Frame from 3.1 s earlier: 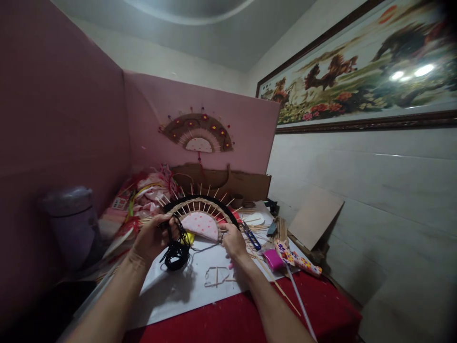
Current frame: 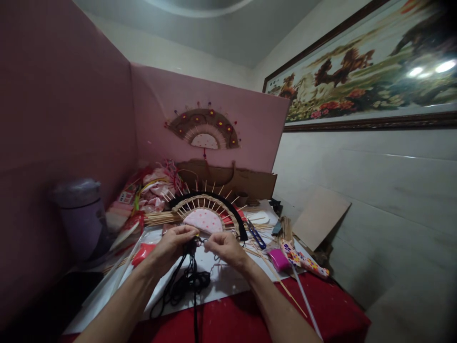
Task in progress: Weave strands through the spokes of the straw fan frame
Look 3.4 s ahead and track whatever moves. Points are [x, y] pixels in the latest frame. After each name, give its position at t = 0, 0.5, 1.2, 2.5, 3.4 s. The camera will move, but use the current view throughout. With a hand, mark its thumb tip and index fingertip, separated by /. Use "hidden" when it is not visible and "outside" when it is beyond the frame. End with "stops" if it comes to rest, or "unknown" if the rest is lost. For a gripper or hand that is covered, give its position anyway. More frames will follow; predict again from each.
black yarn bundle: [190, 279] [210, 269] [220, 260] [191, 268] [189, 264]
left hand: [199, 231]/[200, 235] [191, 262]/[194, 266] [221, 273]/[217, 280] [199, 231]/[199, 235] [192, 226]/[191, 223]
right hand: [206, 239]/[206, 248] [231, 217]/[231, 228] [232, 215]/[232, 225] [240, 213]/[238, 225] [231, 215]/[231, 228]

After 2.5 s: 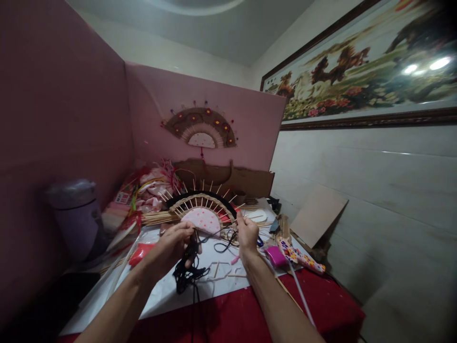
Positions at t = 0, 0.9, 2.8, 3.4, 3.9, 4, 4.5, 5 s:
black yarn bundle: [188, 267] [186, 263] [181, 299] [184, 320] [184, 322] [183, 320] [192, 310] [181, 308]
left hand: [195, 230]/[195, 234] [189, 225]/[187, 222] outside [182, 275]/[183, 280] [158, 208]/[154, 204] [150, 201]/[146, 200] [216, 232]/[215, 232] [200, 240]/[202, 250]
right hand: [237, 211]/[235, 223] [228, 213]/[228, 226] [243, 209]/[245, 223] [241, 209]/[241, 218] [233, 213]/[236, 222] [230, 214]/[235, 222] [217, 222]/[218, 227] [246, 210]/[241, 218]

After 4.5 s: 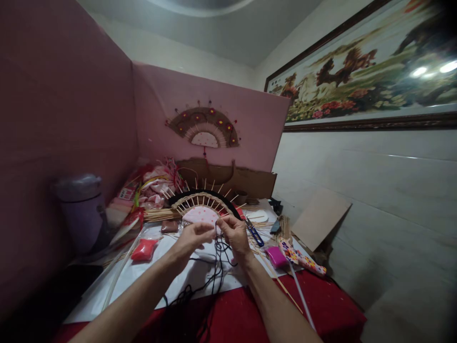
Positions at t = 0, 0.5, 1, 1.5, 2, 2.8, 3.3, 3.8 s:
black yarn bundle: [191, 305] [181, 303] [177, 303] [177, 287] [179, 281] [180, 281] [185, 279] [184, 269]
left hand: [217, 229]/[216, 230] [201, 237]/[203, 247] [198, 229]/[198, 242] [200, 232]/[200, 248] [199, 231]/[196, 242] [199, 229]/[195, 237] [284, 338]/[280, 320] [247, 282]/[249, 283]
right hand: [218, 219]/[219, 225] [248, 210]/[242, 217] [202, 236]/[201, 237] [231, 212]/[232, 224] [207, 232]/[201, 223] [200, 241]/[200, 248] [202, 243]/[204, 246] [209, 241]/[210, 245]

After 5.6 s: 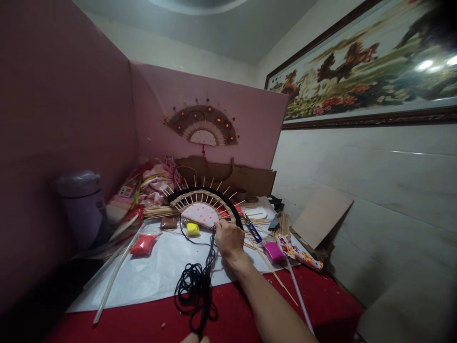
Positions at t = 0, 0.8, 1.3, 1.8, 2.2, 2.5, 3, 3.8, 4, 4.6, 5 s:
black yarn bundle: [196, 288] [216, 296] [219, 298] [196, 291] [166, 287] [164, 288] [156, 280] [157, 276] [157, 267] [157, 267] [157, 258]
right hand: [217, 222]/[218, 226] [223, 214]/[220, 224] [221, 211]/[219, 224] [228, 209]/[222, 214] [239, 211]/[237, 211] [212, 220]/[208, 215] unknown

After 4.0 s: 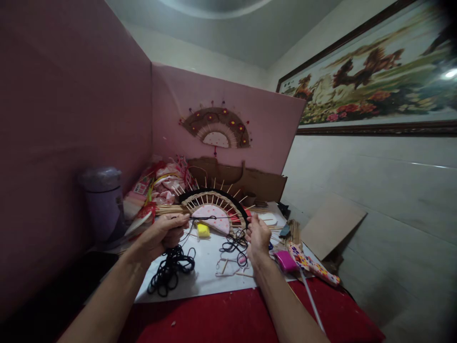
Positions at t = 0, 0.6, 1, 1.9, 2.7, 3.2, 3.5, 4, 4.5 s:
black yarn bundle: [171, 267] [172, 267] [172, 258] [177, 259] [178, 261] [174, 263] [174, 261] [174, 264] [181, 274]
left hand: [189, 216]/[187, 226] [190, 218]/[187, 227] [181, 212]/[175, 220] [185, 214]/[179, 223] [186, 214]/[179, 225] [188, 218]/[184, 227] [186, 215]/[180, 225] [191, 220]/[187, 229] [206, 228]/[202, 237]
right hand: [254, 211]/[248, 220] [207, 238]/[205, 241] [235, 220]/[234, 220] [235, 227]/[233, 231] [221, 224]/[221, 236] [220, 226]/[215, 216] [211, 231]/[210, 243] [217, 229]/[211, 224] [206, 235]/[206, 248]

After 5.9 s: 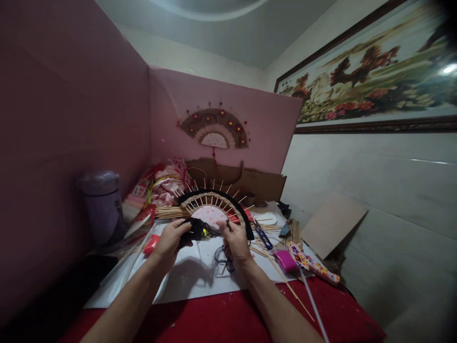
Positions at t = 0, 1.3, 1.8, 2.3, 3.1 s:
black yarn bundle: [196, 231] [221, 248] [235, 245] [238, 250] [238, 248]
left hand: [195, 225]/[196, 223] [214, 248]/[216, 238] [188, 221]/[185, 216] [155, 209]/[155, 209] [134, 206]/[133, 204]

